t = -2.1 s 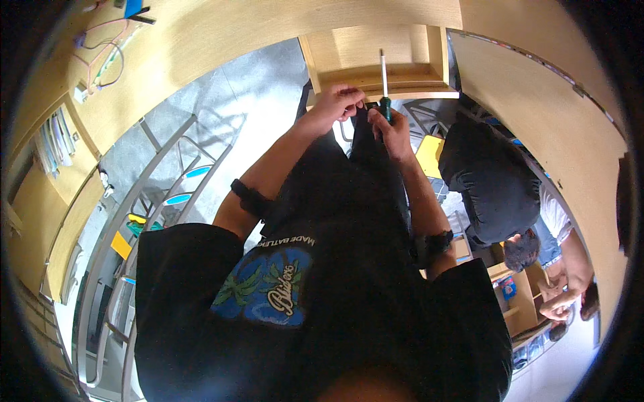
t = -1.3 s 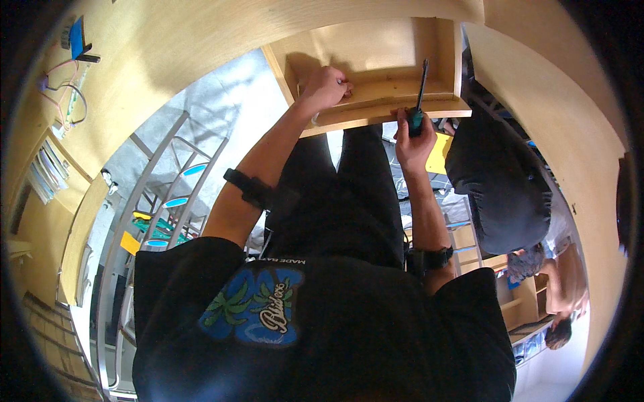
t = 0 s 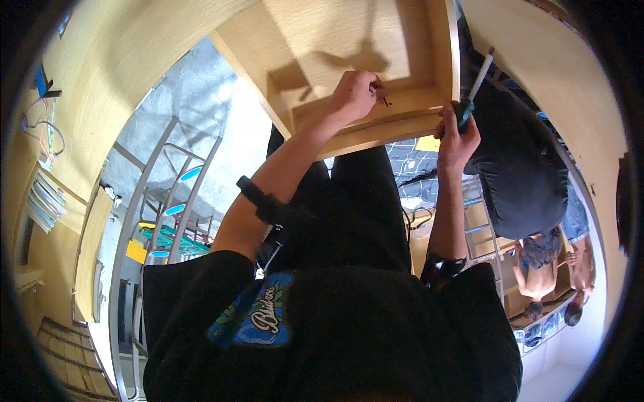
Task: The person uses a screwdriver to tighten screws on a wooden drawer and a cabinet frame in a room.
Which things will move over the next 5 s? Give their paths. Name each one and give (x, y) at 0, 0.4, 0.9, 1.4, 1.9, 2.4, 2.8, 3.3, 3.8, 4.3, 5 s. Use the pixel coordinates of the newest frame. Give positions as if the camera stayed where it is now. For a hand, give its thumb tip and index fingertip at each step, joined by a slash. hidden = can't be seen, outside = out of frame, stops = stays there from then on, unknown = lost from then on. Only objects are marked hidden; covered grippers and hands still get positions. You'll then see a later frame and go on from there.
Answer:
green-handled screwdriver: (469, 104) (461, 112) (451, 97) (434, 79) (390, 46) (382, 45) (368, 54) (377, 73) (381, 67) (354, 29) (337, 46)
white drawer handle: hidden hidden hidden hidden hidden (348, 112) (418, 165) (459, 159) (436, 137) (385, 104) hidden
left hand: (378, 88)/(382, 87) (382, 85)/(388, 86) (385, 82)/(384, 81) (379, 82)/(376, 82) (382, 73)/(380, 70) (387, 91)/(377, 78) (381, 146)/(384, 142) (424, 136)/(428, 133) (404, 122)/(416, 122) (344, 105)/(346, 98) (350, 111)/(350, 104)
right hand: (445, 104)/(446, 103) (441, 116)/(440, 117) (437, 108)/(434, 109) (430, 98)/(429, 98) (390, 66)/(388, 63) (386, 68)/(388, 62) (380, 77)/(383, 69) (390, 82)/(388, 79) (400, 78)/(385, 73) (355, 34)/(367, 30) (334, 52)/(336, 35)

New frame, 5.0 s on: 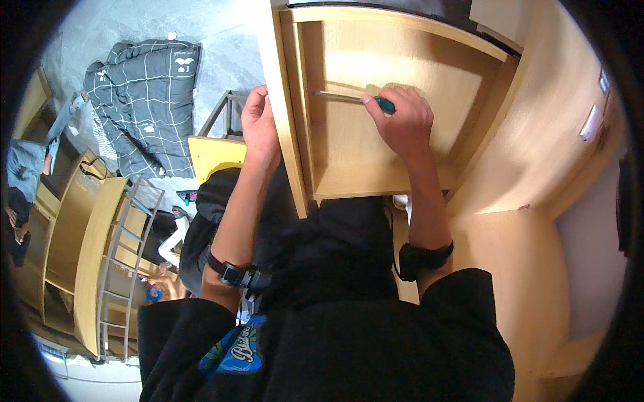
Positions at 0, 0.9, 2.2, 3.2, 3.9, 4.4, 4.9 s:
green-handled screwdriver: (376, 100) (376, 99) (375, 95) (376, 96) (381, 92) (397, 90) (400, 88)
right hand: (371, 96)/(388, 104) (366, 95)/(385, 103) (367, 97)/(379, 93) (368, 97)/(382, 96) (395, 106)/(397, 87) (418, 97)/(421, 83) (422, 94)/(422, 79)

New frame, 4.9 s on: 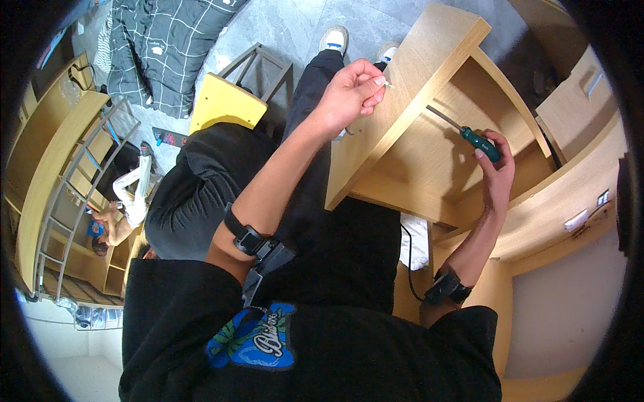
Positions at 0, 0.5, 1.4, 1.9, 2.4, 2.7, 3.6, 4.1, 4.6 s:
green-handled screwdriver: (465, 132) (465, 128) (460, 130) (462, 130) (468, 147) (417, 158) (406, 154) stops
left hand: (383, 78)/(383, 82) (384, 85)/(380, 82) (384, 85)/(382, 82) (384, 84)/(381, 81) (377, 87)/(376, 86) (350, 112)/(353, 106) (346, 119)/(348, 109) stops
right hand: (480, 147)/(485, 135) (495, 136)/(489, 129) (492, 138)/(475, 133) (506, 144)/(490, 127) (496, 161)/(485, 155) (448, 162)/(441, 163) (437, 161)/(428, 159) stops

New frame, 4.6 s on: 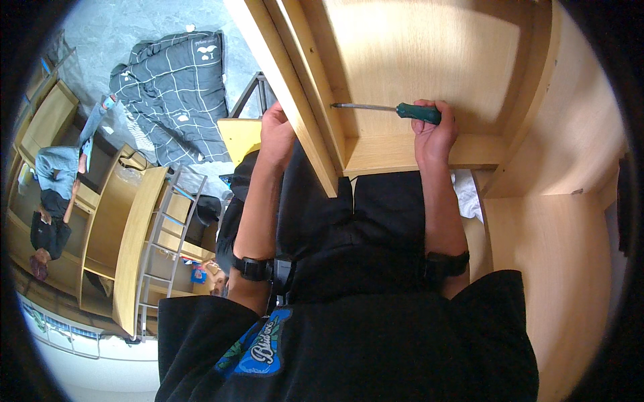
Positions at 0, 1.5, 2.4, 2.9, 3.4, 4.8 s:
green-handled screwdriver: (401, 110) (420, 96) (420, 106) (415, 98) (405, 102) (421, 105)
white drawer handle: hidden (303, 80) (288, 92) stops
left hand: (308, 108)/(307, 96) (312, 106)/(323, 103) (292, 125)/(296, 117) (403, 95)/(404, 89) (395, 92)/(397, 88) (413, 98)/(392, 84)
right hand: (440, 101)/(431, 105) (456, 81)/(444, 80) (454, 86)/(443, 103) (450, 81)/(441, 90) (452, 87)/(442, 95) (448, 97)/(441, 94)

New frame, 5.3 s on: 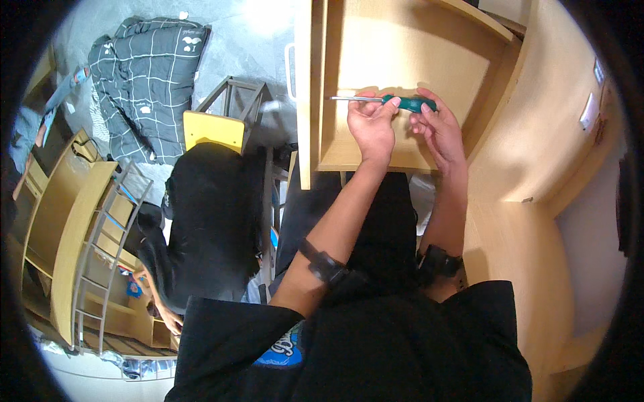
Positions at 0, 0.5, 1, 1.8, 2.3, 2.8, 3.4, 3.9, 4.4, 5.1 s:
green-handled screwdriver: (388, 100) (397, 67) (388, 65) (389, 54) (402, 62) (408, 60) (412, 59) (395, 64) (406, 67) (505, 175)
wooden drawer: (402, 86) (402, 86) (402, 86) (402, 86) (402, 86) (402, 86) (402, 86) (402, 86) (388, 74) (437, 93)
left hand: (395, 102)/(375, 89) (347, 43)/(355, 37) (341, 45)/(342, 36) (354, 42)/(358, 38) (369, 44)/(372, 41) (376, 41)/(372, 37) (371, 45)/(373, 39) (372, 62)/(369, 61) (324, 83)/(315, 67) (411, 80)/(405, 72)
right hand: (426, 101)/(419, 92) (434, 81)/(429, 74) (426, 76)/(423, 70) (447, 63)/(431, 63) (455, 59)/(437, 57) (447, 57)/(432, 64) (447, 65)/(437, 62) (431, 56)/(421, 63) (439, 83)/(430, 84) (517, 175)/(512, 179)

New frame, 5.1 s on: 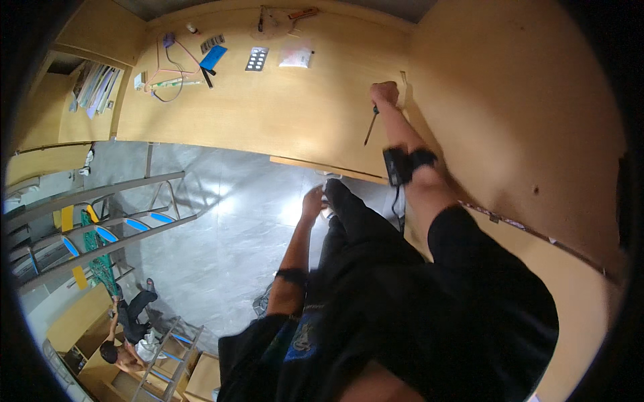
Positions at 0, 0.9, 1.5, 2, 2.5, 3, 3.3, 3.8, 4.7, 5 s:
green-handled screwdriver: (375, 113) (290, 106) (337, 163) (352, 322) (345, 344) (354, 327) (327, 263) (301, 174) (300, 181) (388, 158)
small metal screw: hidden hidden (334, 133) (395, 209) (409, 243) (411, 235) (404, 209) (404, 149) (419, 154) (492, 137)
left hand: (323, 189)/(323, 185) (272, 87)/(287, 94) (341, 115)/(344, 125) (408, 191)/(408, 206) (423, 229)/(416, 244) (429, 225)/(421, 235) (424, 198)/(410, 209) (406, 149)/(402, 164) (415, 152)/(410, 167) (484, 141)/(483, 159)
right hand: (373, 100)/(376, 105) (282, 108)/(284, 110) (337, 155)/(348, 149) (271, 373)/(287, 356) (267, 379)/(280, 374) (266, 364)/(277, 353) (215, 285)/(242, 279) (208, 193)/(220, 187) (204, 199)/(217, 197) (288, 166)/(331, 143)

